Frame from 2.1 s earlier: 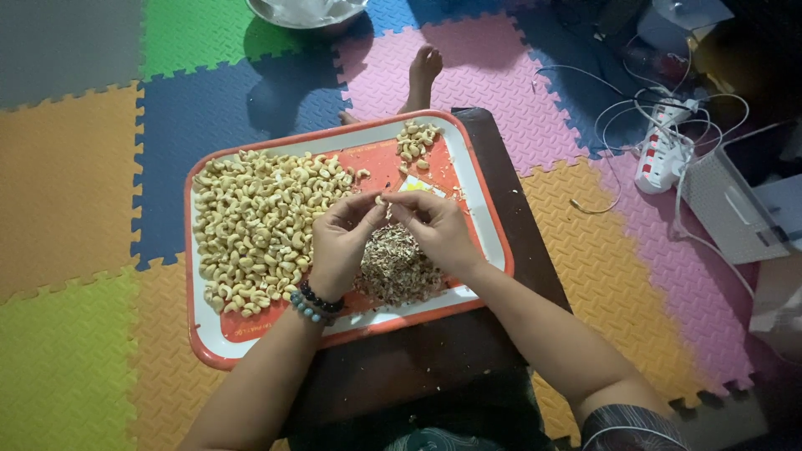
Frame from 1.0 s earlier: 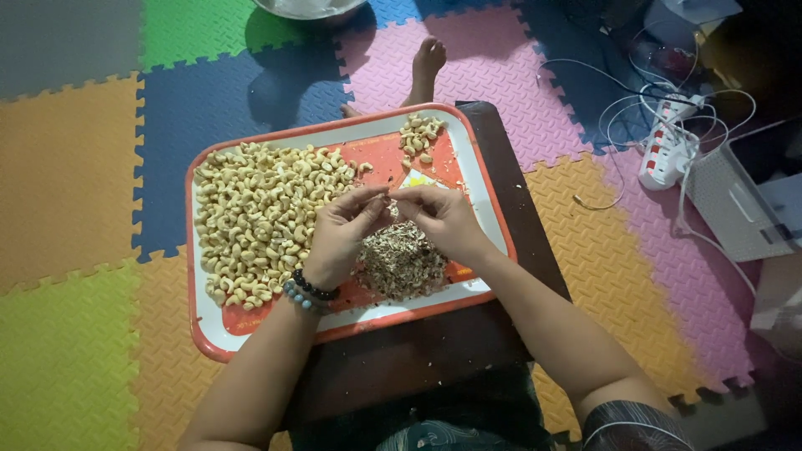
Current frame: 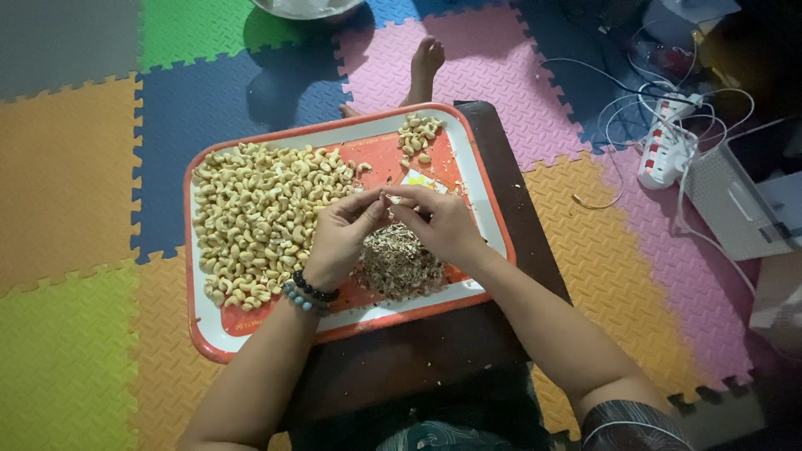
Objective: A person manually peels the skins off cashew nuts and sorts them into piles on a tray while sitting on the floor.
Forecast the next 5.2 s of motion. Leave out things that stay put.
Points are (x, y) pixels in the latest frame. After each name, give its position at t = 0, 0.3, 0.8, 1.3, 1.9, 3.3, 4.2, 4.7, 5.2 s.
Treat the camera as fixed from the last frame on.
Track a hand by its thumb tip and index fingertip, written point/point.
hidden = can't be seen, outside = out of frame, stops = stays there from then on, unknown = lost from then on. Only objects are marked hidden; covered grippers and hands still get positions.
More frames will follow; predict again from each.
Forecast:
small black-handled knife: (422, 213) (421, 215) (487, 225) (430, 204) (424, 212) (466, 187) (497, 188) (419, 202) (440, 175)
cashew nut: hidden hidden hidden hidden hidden hidden (418, 157) (396, 195) hidden
left hand: (382, 200)/(384, 188) (383, 201)/(385, 190) (384, 201)/(389, 195) (372, 189)/(382, 194) (378, 193)/(380, 184) (358, 193)/(358, 183) (371, 204)/(389, 182) (389, 202)/(391, 188) (367, 194)/(373, 177)
right hand: (396, 206)/(386, 188) (396, 205)/(386, 188) (403, 202)/(387, 192) (406, 197)/(394, 178) (401, 203)/(386, 187) (446, 190)/(439, 162) (422, 171)/(418, 144) (399, 205)/(388, 175) (430, 171)/(423, 143)

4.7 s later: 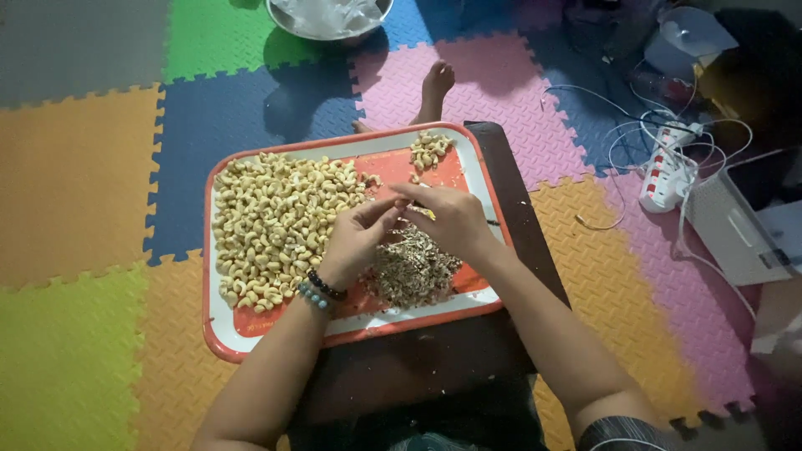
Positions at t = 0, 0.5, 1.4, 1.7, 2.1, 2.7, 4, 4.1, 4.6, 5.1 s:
small black-handled knife: (425, 210) (445, 185) (425, 213) (437, 208) (433, 218) (433, 213) (434, 216) stops
left hand: (395, 210)/(397, 196) (374, 202)/(380, 185) (397, 209)/(402, 198) (388, 204)/(388, 188) (391, 205)/(392, 194) (392, 209)/(393, 200) (402, 215)/(387, 200) stops
right hand: (405, 213)/(396, 183) (436, 181)/(429, 154) (403, 221)/(394, 178) (419, 201)/(409, 189) (412, 214)/(402, 191) (412, 207)/(404, 199) (413, 206)/(404, 193) (410, 212)/(399, 195) (412, 208)/(401, 200) (409, 211)/(401, 203)

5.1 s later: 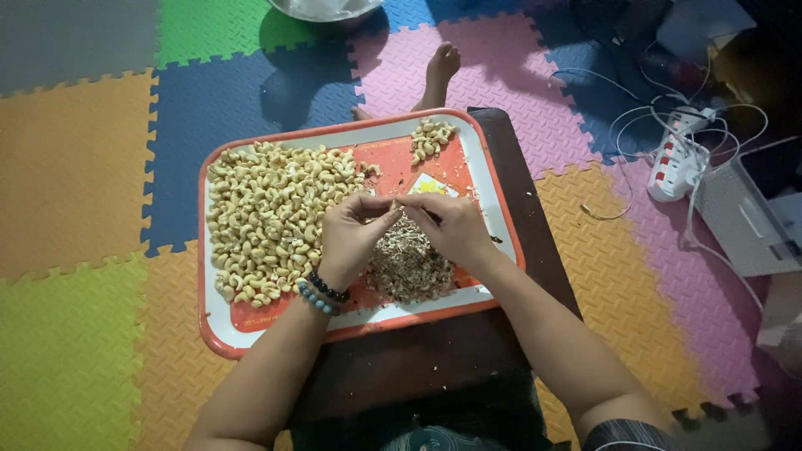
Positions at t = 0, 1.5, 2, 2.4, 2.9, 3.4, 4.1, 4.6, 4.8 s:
small black-handled knife: (431, 215) (496, 176) (433, 199) (440, 209) (438, 213) (441, 213) (437, 216) stops
left hand: (401, 213)/(389, 200) (391, 209)/(395, 202) (395, 197)/(400, 187) (399, 204)/(400, 190) (403, 206)/(401, 190) (395, 200)/(401, 193) stops
right hand: (408, 206)/(400, 198) (423, 157)/(416, 156) (405, 198)/(404, 187) (417, 202)/(403, 185) (416, 209)/(405, 183) (418, 206)/(407, 191) (417, 206)/(408, 202) stops

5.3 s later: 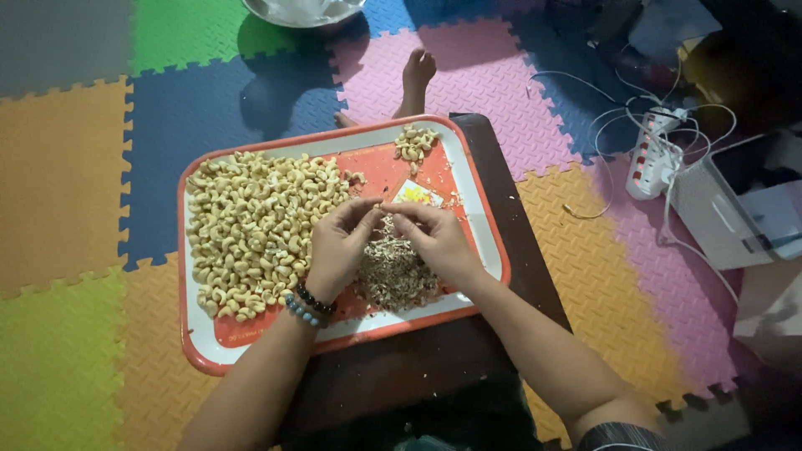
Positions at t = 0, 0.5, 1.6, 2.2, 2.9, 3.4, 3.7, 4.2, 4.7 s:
small black-handled knife: (420, 225) (419, 221) (419, 228) (417, 232) (421, 226) (420, 231) (483, 249) (420, 230) (424, 227)
left hand: (378, 211)/(379, 199) (382, 214)/(383, 204) (376, 213)/(380, 203) (378, 223)/(380, 203) (376, 218)/(383, 197) (377, 222)/(383, 201) (383, 222)/(390, 205) (387, 221)/(389, 203) (390, 222)/(382, 207)

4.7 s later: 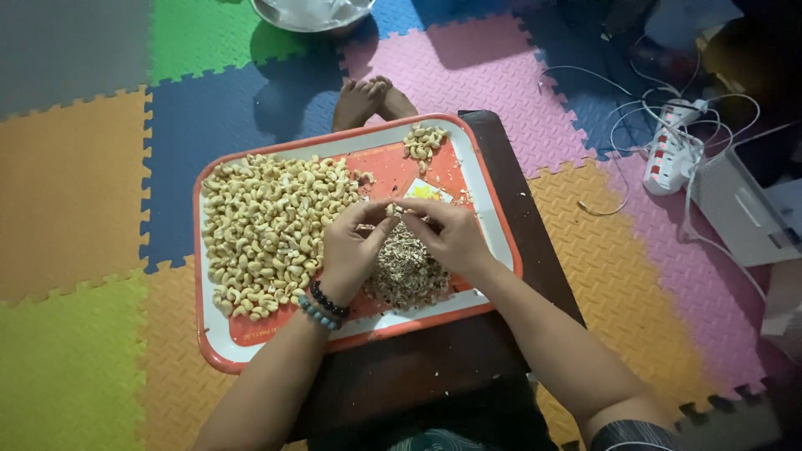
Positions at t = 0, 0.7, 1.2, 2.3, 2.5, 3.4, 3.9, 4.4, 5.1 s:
small black-handled knife: (430, 222) (428, 223) (428, 226) (426, 224) (426, 225) (511, 197) (416, 207) (420, 219) (420, 227)
cashew nut: hidden hidden hidden hidden hidden (427, 152) (396, 200) (379, 206) (386, 208)
left hand: (397, 218)/(388, 203) (394, 218)/(391, 207) (393, 215)/(395, 213) (394, 218)/(380, 200) (391, 220)/(384, 205) (403, 229)/(383, 203) (387, 213)/(387, 193) (374, 206)/(372, 197) (388, 215)/(386, 200)
right hand: (408, 213)/(396, 201) (404, 211)/(394, 201) (404, 210)/(391, 202) (401, 219)/(390, 204) (402, 215)/(390, 202) (426, 159)/(431, 155) (396, 213)/(390, 189) (403, 209)/(390, 191) (398, 211)/(389, 205)

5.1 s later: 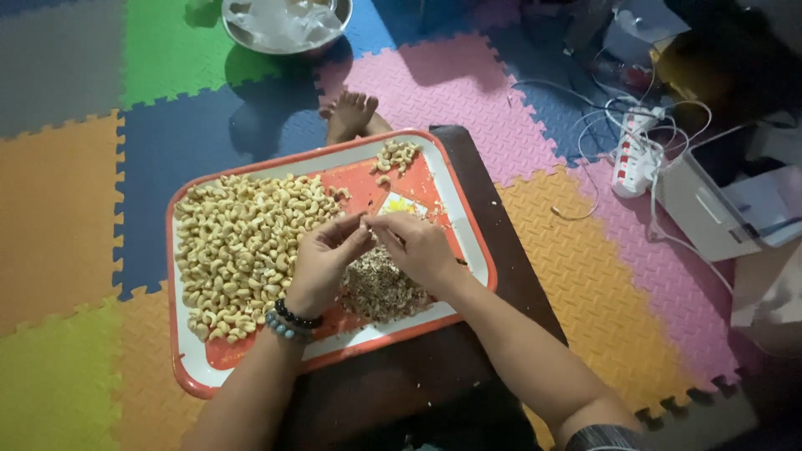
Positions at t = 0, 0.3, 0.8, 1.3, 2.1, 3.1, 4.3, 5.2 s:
small black-handled knife: (400, 239) (398, 232) (407, 225) (401, 234) (398, 230) (399, 230) stops
right hand: (377, 224)/(368, 218) (376, 228)/(365, 216) (386, 224)/(377, 203) (374, 225)/(364, 209) stops

